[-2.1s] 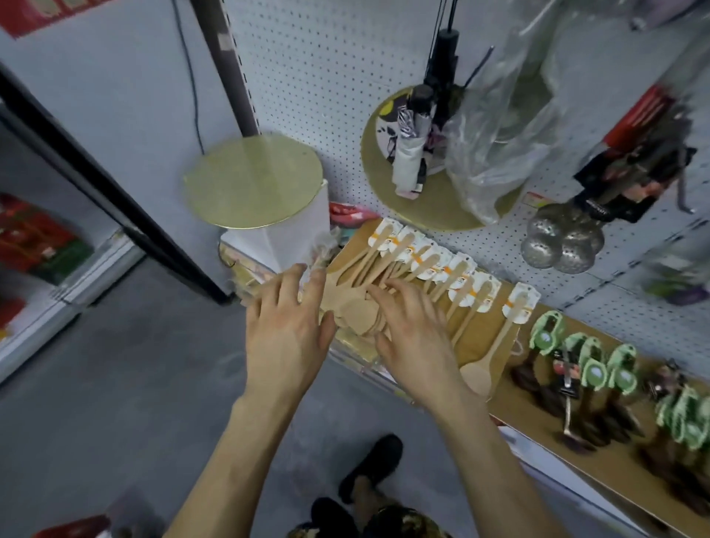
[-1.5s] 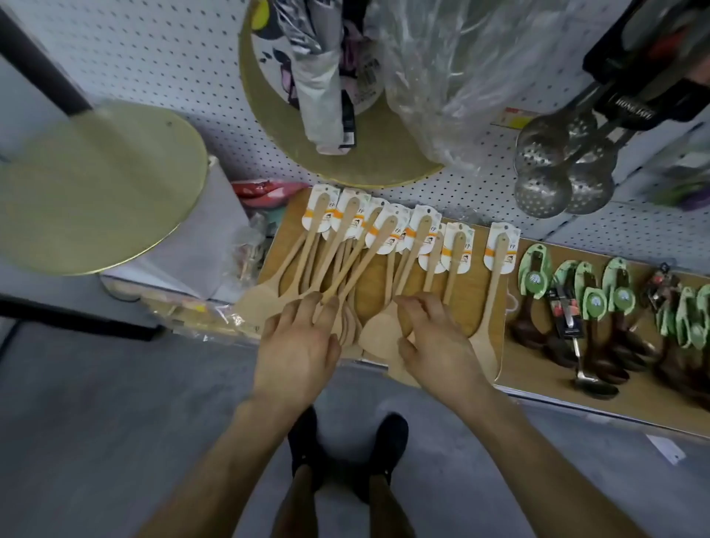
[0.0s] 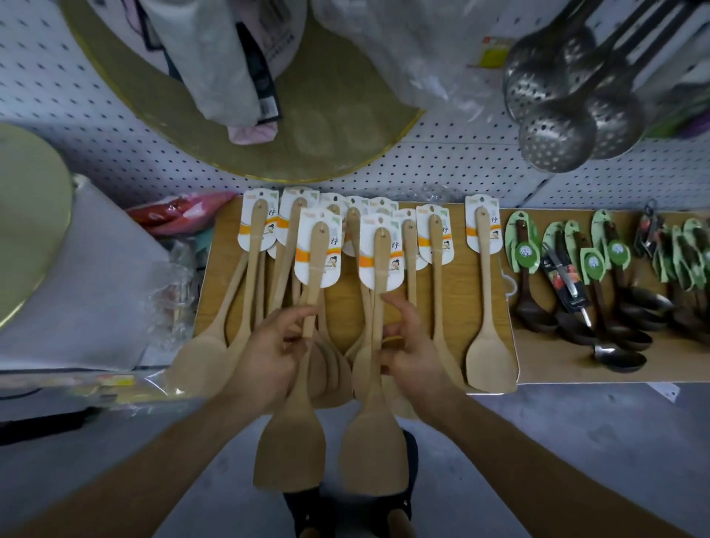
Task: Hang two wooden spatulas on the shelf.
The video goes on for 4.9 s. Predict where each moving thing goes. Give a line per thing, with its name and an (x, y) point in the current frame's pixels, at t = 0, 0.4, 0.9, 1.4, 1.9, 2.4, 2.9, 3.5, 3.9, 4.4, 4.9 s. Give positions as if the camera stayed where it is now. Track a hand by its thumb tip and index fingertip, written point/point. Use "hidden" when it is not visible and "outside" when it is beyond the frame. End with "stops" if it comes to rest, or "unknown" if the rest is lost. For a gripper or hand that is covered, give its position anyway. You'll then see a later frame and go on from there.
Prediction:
wooden spatula with card label: (305, 355) (323, 368) (477, 388) outside hidden hidden hidden hidden hidden hidden hidden
wooden spatula with card label: (376, 361) (405, 383) (624, 471) hidden hidden hidden hidden hidden hidden hidden hidden
left hand: (307, 338)/(321, 308) (321, 356)/(346, 312) (461, 393)/(537, 344) outside unknown
right hand: (381, 357)/(382, 297) (412, 391)/(420, 304) (580, 484)/(639, 383) unknown

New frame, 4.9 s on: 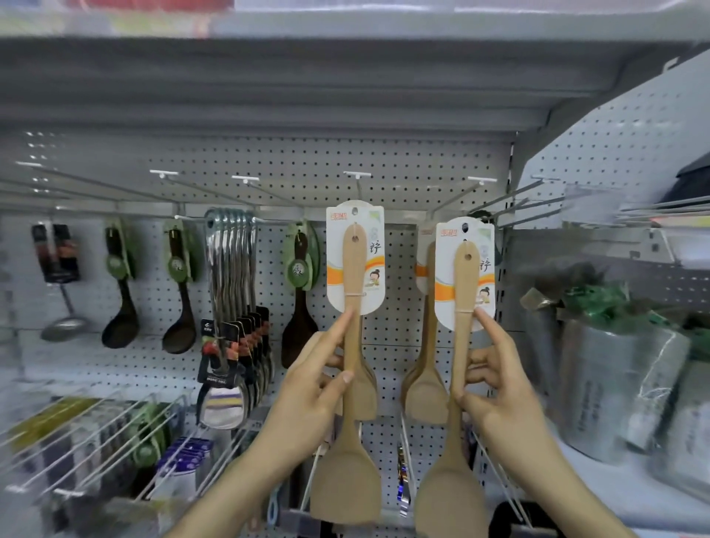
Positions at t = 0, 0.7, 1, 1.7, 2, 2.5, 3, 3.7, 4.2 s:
wooden spatula with card label: (351, 375) (354, 373) (353, 360) (358, 328) (358, 325) (358, 345) (358, 345) hidden hidden
wooden spatula with card label: (457, 394) (464, 387) (455, 381) (432, 334) (432, 329) (432, 326) hidden hidden hidden
left hand: (345, 366)/(348, 307) (349, 357)/(353, 305) (349, 352)/(353, 300) (352, 327)/(355, 288) (351, 330)/(356, 291) (310, 408)/(308, 358) outside unknown
right hand: (460, 395)/(476, 314) (472, 390)/(482, 311) (463, 381)/(472, 306) (437, 340)/(450, 287) (437, 336)/(451, 288) (427, 408)/(424, 366) outside unknown

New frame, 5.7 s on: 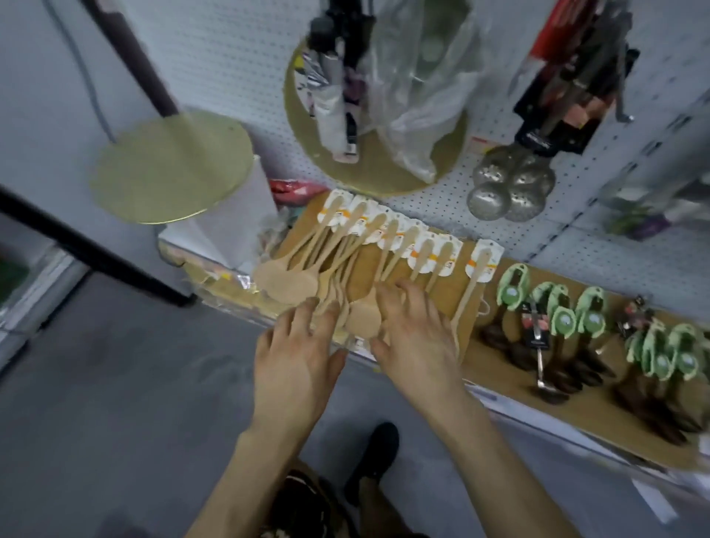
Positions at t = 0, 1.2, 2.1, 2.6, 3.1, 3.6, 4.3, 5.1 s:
wooden spatula with card label: (428, 286) (424, 300) (439, 342) (590, 425) outside outside hidden hidden
pale wooden spatula with card label: (460, 308) (462, 310) (469, 389) (616, 502) outside hidden hidden hidden
left hand: (346, 357)/(332, 307) (424, 297)/(438, 279) (444, 333)/(469, 314) (595, 405)/(655, 408) outside unknown
right hand: (372, 339)/(380, 281) (472, 298)/(474, 278) (489, 374)/(506, 349) (655, 500)/(708, 484) outside unknown

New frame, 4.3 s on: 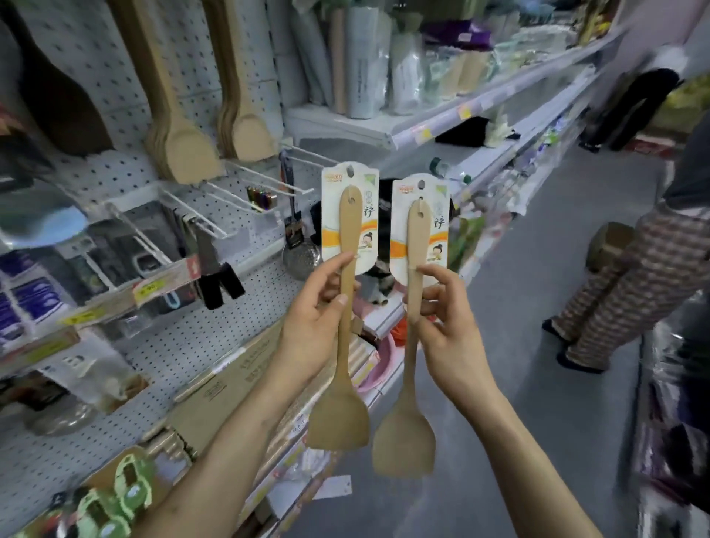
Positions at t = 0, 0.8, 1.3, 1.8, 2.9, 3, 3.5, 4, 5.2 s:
wooden spatula with card label: (345, 319) (321, 160) (291, 85) (251, 61) (226, 65) (226, 63) (203, 59) (167, 40) hidden
pale wooden spatula with card label: (412, 337) (368, 148) (347, 79) (334, 64) (317, 62) (318, 58) (291, 56) (248, 35) hidden
left hand: (340, 297)/(349, 258) (304, 136)/(304, 78) (261, 48)/outside (212, 10)/outside (192, 21)/outside (191, 20)/outside (173, 24)/outside (149, 31)/outside outside
right hand: (416, 315)/(419, 272) (365, 137)/(358, 77) (333, 58)/outside (322, 45)/outside (306, 27)/outside (306, 25)/outside (282, 31)/outside (249, 27)/outside (256, 533)/outside

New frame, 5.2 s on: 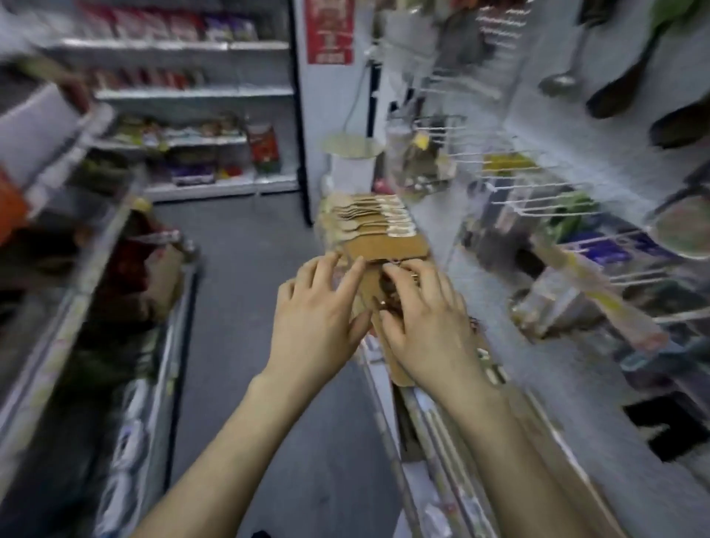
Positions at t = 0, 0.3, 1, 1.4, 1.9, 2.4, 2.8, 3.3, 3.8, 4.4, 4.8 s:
wooden spatula with card label: hidden hidden (369, 221) (369, 221) (369, 221) (369, 221) (369, 221) (370, 227) (365, 224) (357, 223) (351, 212)
wooden spatula with card label: hidden hidden (368, 233) (368, 233) (368, 233) (368, 233) (368, 233) (370, 237) (367, 241) (356, 235) (351, 225)
left hand: (367, 310)/(358, 263) (240, 285)/(222, 245) (222, 208)/(214, 181) (227, 174)/(219, 154) (266, 153)/(270, 140) (322, 174)/(332, 169) (356, 204)/(365, 204) (374, 221)/(383, 222) (370, 220)/(382, 219) (368, 218)/(380, 218) (359, 213)/(373, 207)
right hand: (384, 314)/(390, 264) (256, 280)/(258, 237) (248, 204)/(251, 177) (252, 171)/(255, 154) (287, 163)/(297, 152) (332, 186)/(345, 182) (353, 214)/(365, 213) (371, 233)/(385, 232) (371, 236)/(387, 230) (364, 233)/(379, 227) (357, 225)/(374, 214)

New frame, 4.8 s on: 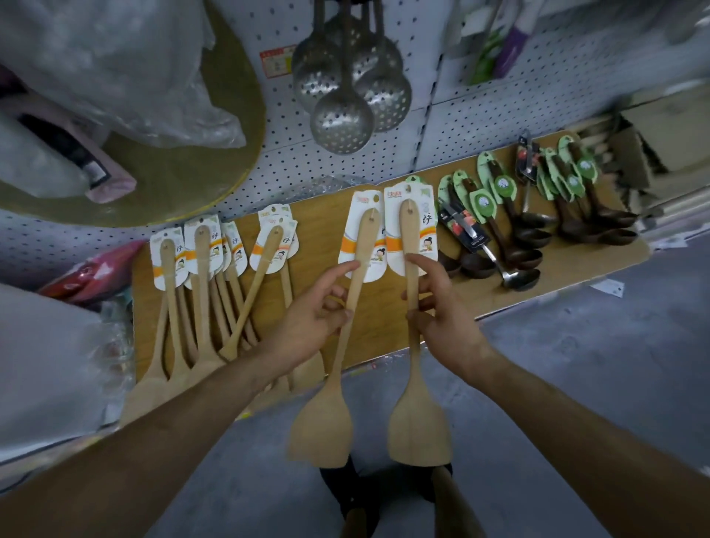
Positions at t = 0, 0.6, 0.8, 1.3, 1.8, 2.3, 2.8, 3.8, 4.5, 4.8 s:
wooden spatula with card label: (344, 338) outside outside outside outside outside outside hidden hidden hidden
wooden spatula with card label: (414, 333) outside outside hidden outside outside outside hidden hidden hidden
left hand: (350, 313)/(360, 265) outside outside unknown
right hand: (415, 314)/(407, 260) outside unknown

